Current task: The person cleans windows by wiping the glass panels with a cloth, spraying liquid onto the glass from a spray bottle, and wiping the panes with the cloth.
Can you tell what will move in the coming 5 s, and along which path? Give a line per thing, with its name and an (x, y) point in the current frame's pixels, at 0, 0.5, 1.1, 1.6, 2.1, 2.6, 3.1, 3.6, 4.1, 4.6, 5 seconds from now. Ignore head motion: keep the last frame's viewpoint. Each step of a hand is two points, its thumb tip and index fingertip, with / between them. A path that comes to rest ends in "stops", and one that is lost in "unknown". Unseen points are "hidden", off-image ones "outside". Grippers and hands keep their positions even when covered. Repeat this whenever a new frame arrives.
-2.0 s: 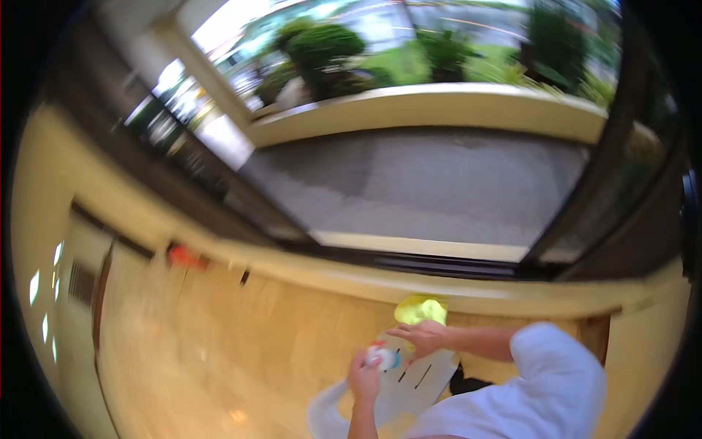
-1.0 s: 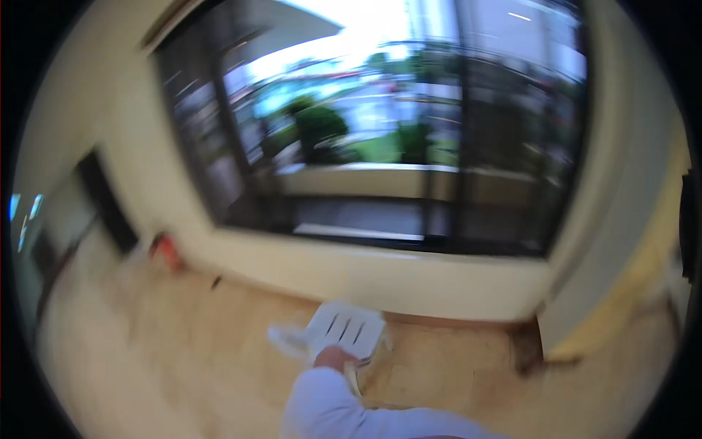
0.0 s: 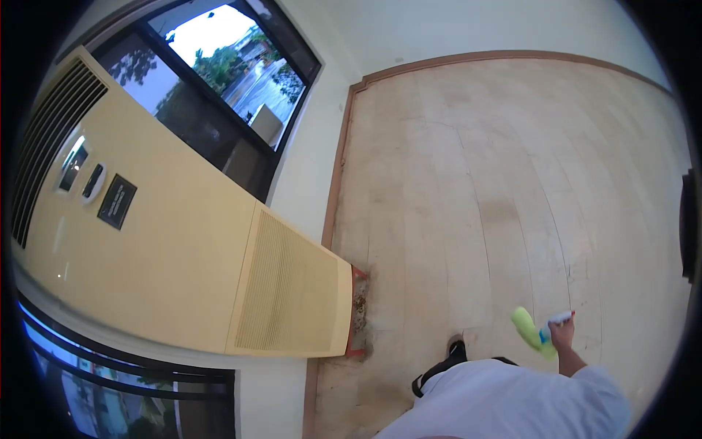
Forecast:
spray bottle with blue liquid: (554, 326) (537, 204) (423, 87) (368, 65) (323, 69) (300, 61) (296, 63) (292, 66) (287, 69) (287, 71) (294, 73)
yellow-green cloth: (531, 330) (539, 221) (426, 100) (379, 66) (331, 74) (308, 63) (304, 64) (299, 65) (293, 67) (293, 71) (303, 66)
white plastic chair: hidden hidden hidden hidden (364, 133) hidden hidden hidden hidden hidden (323, 66)
dark-framed sliding window panel: (181, 115) (181, 115) (181, 115) (181, 115) (181, 115) (193, 122) (201, 101) (209, 84) (216, 70) (236, 77) (233, 80)
dark-framed sliding window panel: (287, 38) (287, 38) (287, 38) (287, 38) (287, 38) (289, 42) (282, 42) (273, 43) (264, 44) (266, 48) (269, 53)
left hand: (384, 360)/(379, 360) (396, 214)/(389, 227) (363, 127)/(361, 138) (341, 102)/(341, 113) (331, 118)/(336, 127) (244, 105)/(240, 115) unknown
right hand: (551, 319)/(562, 309) (533, 198)/(542, 189) (422, 87)/(428, 81) (367, 62)/(367, 60) (319, 64)/(318, 63) (297, 57)/(296, 55) unknown

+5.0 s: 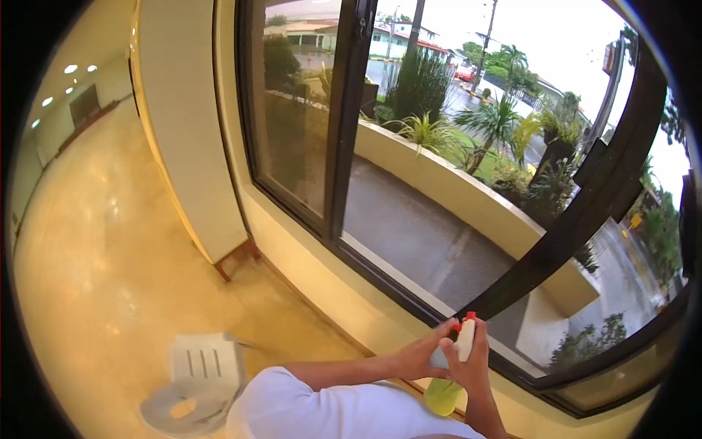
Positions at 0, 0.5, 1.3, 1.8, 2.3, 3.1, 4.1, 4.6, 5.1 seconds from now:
spray bottle with blue liquid: (452, 348) (305, 245) outside outside (241, 79) (253, 192) hidden hidden hidden
yellow-green cloth: (443, 395) (335, 330) (345, 378) (336, 358) (341, 353) (344, 365) outside hidden hidden
left hand: (448, 370)/(452, 316) (332, 247)/(334, 217) outside outside (241, 65)/(234, 53) (261, 185)/(255, 170) unknown
right hand: (443, 339)/(468, 318) (339, 298)/(365, 259) (368, 356)/(389, 363) (368, 344)/(391, 347) (376, 322)/(396, 320) (375, 345)/(397, 343) outside outside unknown

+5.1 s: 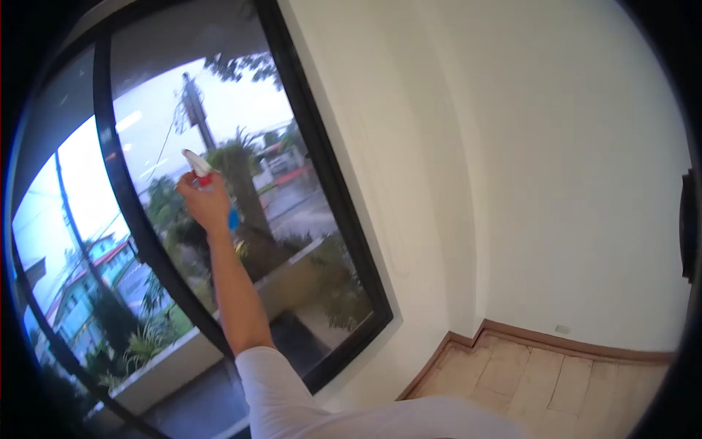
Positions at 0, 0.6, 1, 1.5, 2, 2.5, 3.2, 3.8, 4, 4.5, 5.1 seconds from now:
spray bottle with blue liquid: (217, 198) (307, 344) (328, 320) outside hidden hidden outside stops
yellow-green cloth: hidden (546, 359) (503, 394) (436, 431) outside outside outside hidden hidden hidden hidden
left hand: (214, 170)/(190, 172) (303, 325)/(280, 325) (328, 301)/(298, 293) outside/(311, 438) unknown
right hand: (544, 438)/outside (542, 358)/(544, 359) (537, 396)/(539, 399) (462, 419)/(467, 419) outside outside outside unknown

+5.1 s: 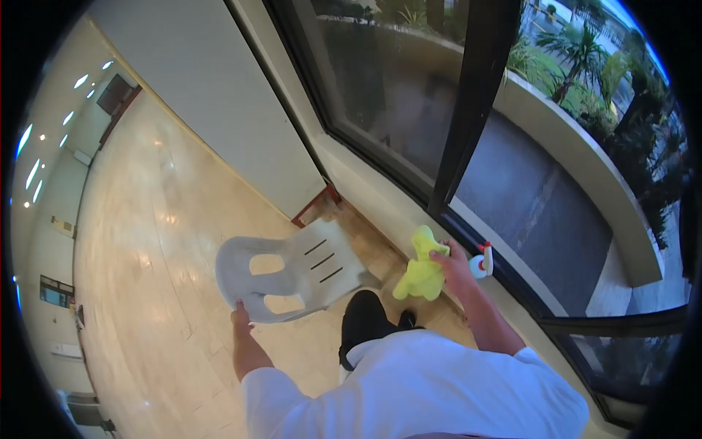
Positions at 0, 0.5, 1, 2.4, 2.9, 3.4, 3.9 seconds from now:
yellow-green cloth: (423, 267) (410, 236) (335, 177) (150, 28) outside hidden hidden
white plastic chair: (294, 272) (289, 261) (281, 265) (178, 181) (178, 181) (178, 181) hidden
left hand: (238, 295)/(243, 309) (251, 295)/(245, 303) (249, 295)/(235, 299) (147, 49)/(170, 47) (125, 16)/(151, 7) outside unknown
right hand: (430, 249)/(434, 243) (418, 215)/(422, 210) (352, 150)/(357, 144) outside unknown

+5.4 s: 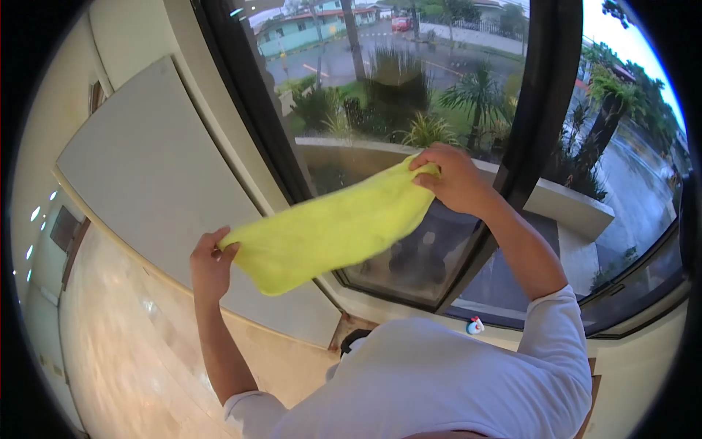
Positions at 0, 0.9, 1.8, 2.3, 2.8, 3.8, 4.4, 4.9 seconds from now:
yellow-green cloth: (329, 228) (280, 133) (236, 64) outside outside outside outside outside
left hand: (233, 246)/(223, 228) (275, 113)/(257, 103) (241, 52)/(223, 38) outside unknown
right hand: (417, 180)/(412, 162) (282, 135)/(299, 121) (263, 141)/(272, 105) outside unknown

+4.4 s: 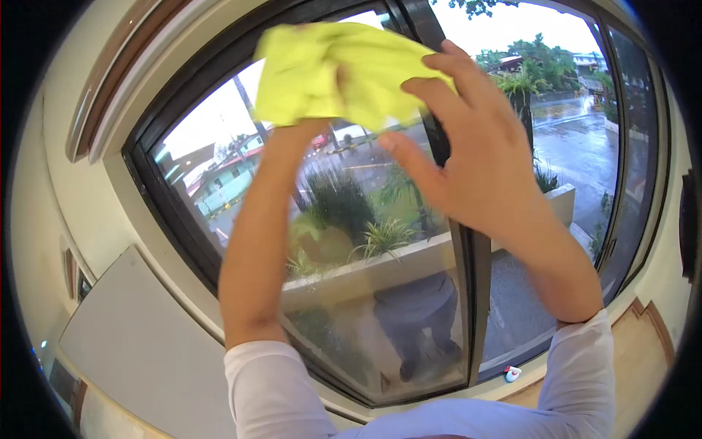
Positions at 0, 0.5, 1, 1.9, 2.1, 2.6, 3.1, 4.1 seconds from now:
yellow-green cloth: (340, 75) (236, 172) (174, 185) (369, 183) (391, 138) (314, 270) (245, 277) (358, 266)
left hand: (343, 65)/(330, 35) (269, 163)/(236, 144) (185, 161)/(162, 147) (431, 216)/(429, 175) (407, 120)/(405, 93) (308, 259)/(273, 248) (258, 269)/(232, 259) (366, 256)/(336, 251)
right hand: (397, 136)/(414, 82) (289, 225)/(282, 176) (257, 275)/(245, 235) (418, 253)/(431, 217) (441, 260)/(453, 225) (398, 273)/(402, 241) (327, 316)/(321, 289) (416, 312)/(426, 285)

